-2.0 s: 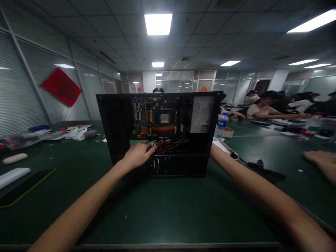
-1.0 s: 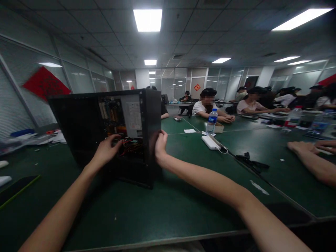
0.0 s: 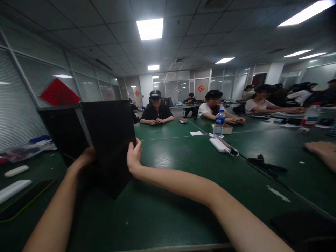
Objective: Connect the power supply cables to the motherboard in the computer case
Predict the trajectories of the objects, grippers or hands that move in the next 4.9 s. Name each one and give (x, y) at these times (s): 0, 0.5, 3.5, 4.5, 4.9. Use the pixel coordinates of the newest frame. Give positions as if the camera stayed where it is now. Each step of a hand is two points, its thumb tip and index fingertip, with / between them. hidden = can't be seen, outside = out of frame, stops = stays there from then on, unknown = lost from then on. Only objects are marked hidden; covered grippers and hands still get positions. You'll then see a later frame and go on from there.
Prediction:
black open computer case: (94, 146) (94, 146) (152, 138) stops
left hand: (102, 151)/(104, 148) (83, 143)/(82, 150) (147, 159)/(143, 159) (149, 150)/(150, 150) (148, 147)/(148, 143)
right hand: (133, 144)/(135, 139) (140, 144)/(135, 154) unknown

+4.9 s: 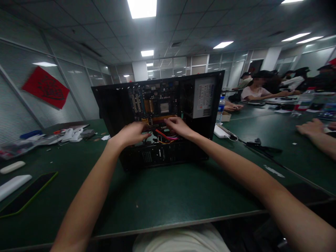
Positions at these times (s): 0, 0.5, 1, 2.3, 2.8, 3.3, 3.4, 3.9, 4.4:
multicolored power supply cable bundle: (166, 133) (169, 135) (168, 136) (177, 130) (178, 132) (177, 133) (177, 133) (178, 132) (178, 125)
left hand: (151, 136)/(150, 132) (165, 144)/(167, 138) (164, 137)/(165, 126) (171, 133)/(172, 109) (171, 134)/(166, 112) (168, 128)/(165, 111) (167, 128)/(164, 111) (169, 130)/(164, 112) (171, 115)/(169, 106)
right hand: (164, 119)/(170, 127) (165, 118)/(168, 128) (168, 125)/(169, 124) (173, 121)/(160, 106) (169, 128)/(155, 110) (167, 131)/(152, 109) (168, 130)/(152, 108) (168, 129)/(149, 109) (169, 113)/(160, 100)

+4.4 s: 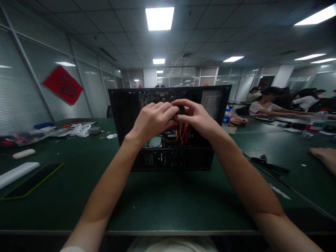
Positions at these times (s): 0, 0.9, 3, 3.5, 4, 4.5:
multicolored power supply cable bundle: (182, 131) (171, 135) (168, 138) stops
left hand: (177, 121)/(176, 112) (167, 126)/(167, 125) (166, 134)/(165, 134) stops
right hand: (175, 118)/(168, 105) (177, 126)/(170, 123) (173, 135)/(172, 133) stops

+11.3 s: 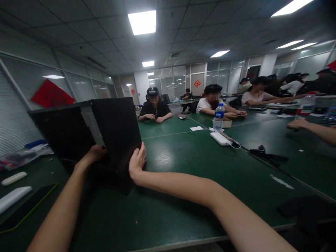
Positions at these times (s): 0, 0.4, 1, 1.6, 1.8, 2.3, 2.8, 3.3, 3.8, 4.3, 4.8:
black open computer case: (94, 143) (87, 146) (88, 147) (86, 147) (84, 146) (84, 146) (95, 143) (106, 142) (102, 143) stops
right hand: (138, 150)/(142, 143) (131, 152)/(136, 144) (132, 161)/(137, 151) (135, 156)/(137, 153) (137, 154)/(137, 152) (136, 151)/(134, 152) (149, 140)/(145, 150) (213, 91)/(209, 102) (241, 75)/(222, 88) (223, 110)/(209, 121) (234, 121)/(231, 119)

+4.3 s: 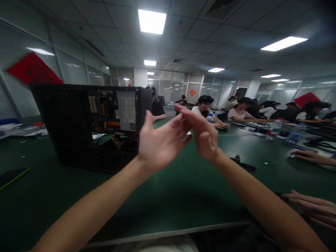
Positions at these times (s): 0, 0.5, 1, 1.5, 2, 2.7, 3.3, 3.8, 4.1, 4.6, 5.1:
black open computer case: (94, 128) (94, 128) (94, 128) (94, 128) (94, 128) (94, 128) (97, 132) (104, 134) (104, 132) (102, 131) (101, 131)
left hand: (136, 100)/(186, 97) (163, 120)/(197, 117) (161, 116)/(183, 112) (220, 197)/(211, 144) (194, 158)/(205, 144) (78, 157)/(77, 140) (82, 160)/(80, 150) (89, 160)/(84, 152) (91, 160)/(87, 151) (91, 158)/(87, 151) (90, 154)/(85, 153)
right hand: (214, 114)/(201, 122) (221, 128)/(218, 126) (213, 119)/(206, 129) (205, 144)/(196, 144) (194, 148)/(195, 155) (130, 180)/(127, 166) (130, 158)/(131, 159) (135, 160)/(133, 152) (138, 155)/(138, 150) (134, 156)/(139, 151) (134, 155)/(139, 151)

